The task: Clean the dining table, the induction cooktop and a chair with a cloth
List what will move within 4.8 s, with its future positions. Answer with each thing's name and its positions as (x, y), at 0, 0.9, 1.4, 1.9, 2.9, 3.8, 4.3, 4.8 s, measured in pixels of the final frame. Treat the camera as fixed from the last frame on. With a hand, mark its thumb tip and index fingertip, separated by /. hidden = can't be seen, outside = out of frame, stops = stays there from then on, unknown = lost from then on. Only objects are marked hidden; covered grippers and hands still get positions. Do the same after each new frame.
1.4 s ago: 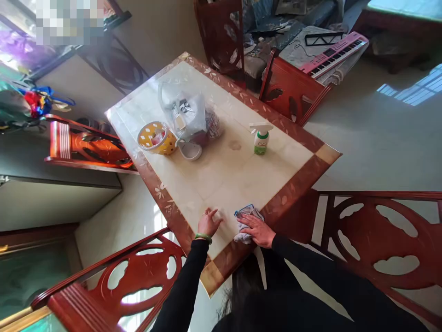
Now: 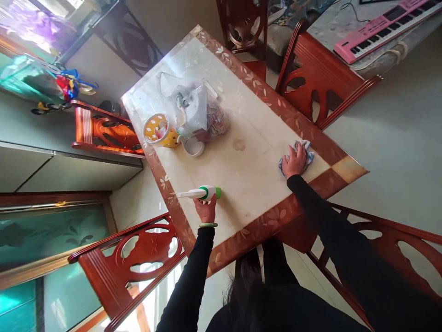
grey-white cleaning cloth: (297, 158) (246, 181) (230, 174) (217, 168) (226, 224) (195, 217) (204, 219) (201, 220)
green and white spray bottle: (206, 194) (205, 196) (205, 196) (205, 196) (181, 262) (190, 265) (193, 264) (194, 263)
left hand: (214, 195)/(200, 191) (223, 227)/(204, 206) (228, 225)/(207, 206) (224, 228)/(205, 207) (198, 256)/(183, 254) (204, 263)/(187, 255) (207, 260)/(192, 253) (207, 259)/(192, 252)
right hand: (284, 158)/(290, 147) (245, 183)/(238, 183) unknown

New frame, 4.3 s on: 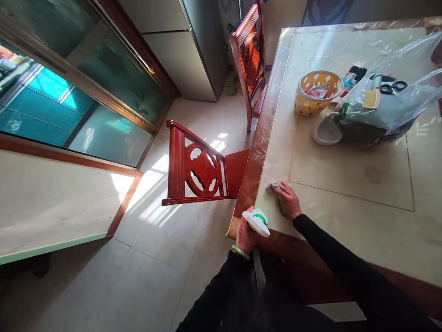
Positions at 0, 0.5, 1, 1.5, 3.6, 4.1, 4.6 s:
grey-white cleaning cloth: (276, 193) (276, 191) (254, 216) (260, 214) (274, 225) (362, 241) (251, 245)
green and white spray bottle: (258, 220) (258, 220) (229, 222) (241, 221) (259, 208) (247, 217) (228, 222)
left hand: (264, 228)/(255, 209) (263, 227)/(254, 209) (241, 227)/(233, 211) (253, 229)/(243, 211) (269, 217)/(258, 202) (260, 226)/(243, 205) (243, 230)/(231, 210)
right hand: (280, 191)/(271, 185) (281, 185)/(273, 183) (270, 220)/(261, 220) (261, 219)/(253, 215) (279, 231)/(272, 223) (332, 237)/(331, 224) (258, 252)/(251, 250)

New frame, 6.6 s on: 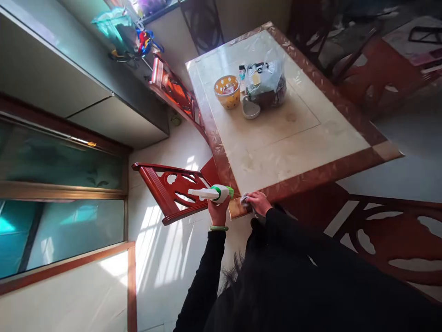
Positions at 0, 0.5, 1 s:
grey-white cleaning cloth: (246, 201) (258, 191) (347, 141)
green and white spray bottle: (216, 193) (240, 176) (265, 158)
left hand: (230, 195)/(217, 190) (253, 179)/(240, 173) (276, 161)/(264, 158)
right hand: (254, 201)/(251, 203) (262, 191)/(258, 192) (330, 151)/(323, 146)

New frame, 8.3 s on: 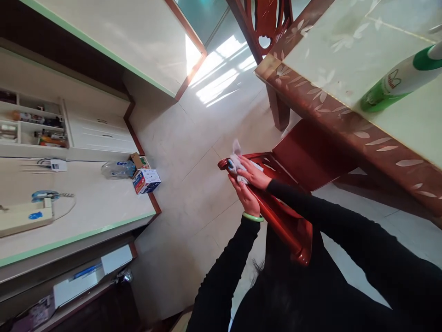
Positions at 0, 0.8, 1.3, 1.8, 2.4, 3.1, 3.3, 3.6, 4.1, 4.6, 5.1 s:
grey-white cleaning cloth: (236, 163) (288, 216) (268, 185) (253, 168) (252, 167) (254, 161) (280, 161) (230, 158) (257, 152) (270, 158) (260, 165)
red carved wooden chair: (280, 194) (276, 190) (281, 191) (277, 190) (276, 189) (278, 189) (278, 189) (278, 190) (276, 182) (276, 182) (275, 186)
right hand: (238, 173)/(232, 162) (294, 228)/(279, 215) (269, 196)/(257, 188) (258, 172)/(255, 175) (257, 170)/(251, 172) (265, 162)/(258, 160) (270, 151)/(268, 155) (231, 160)/(220, 157) (255, 152)/(252, 155) (268, 155)/(264, 157) (262, 170)/(260, 174)

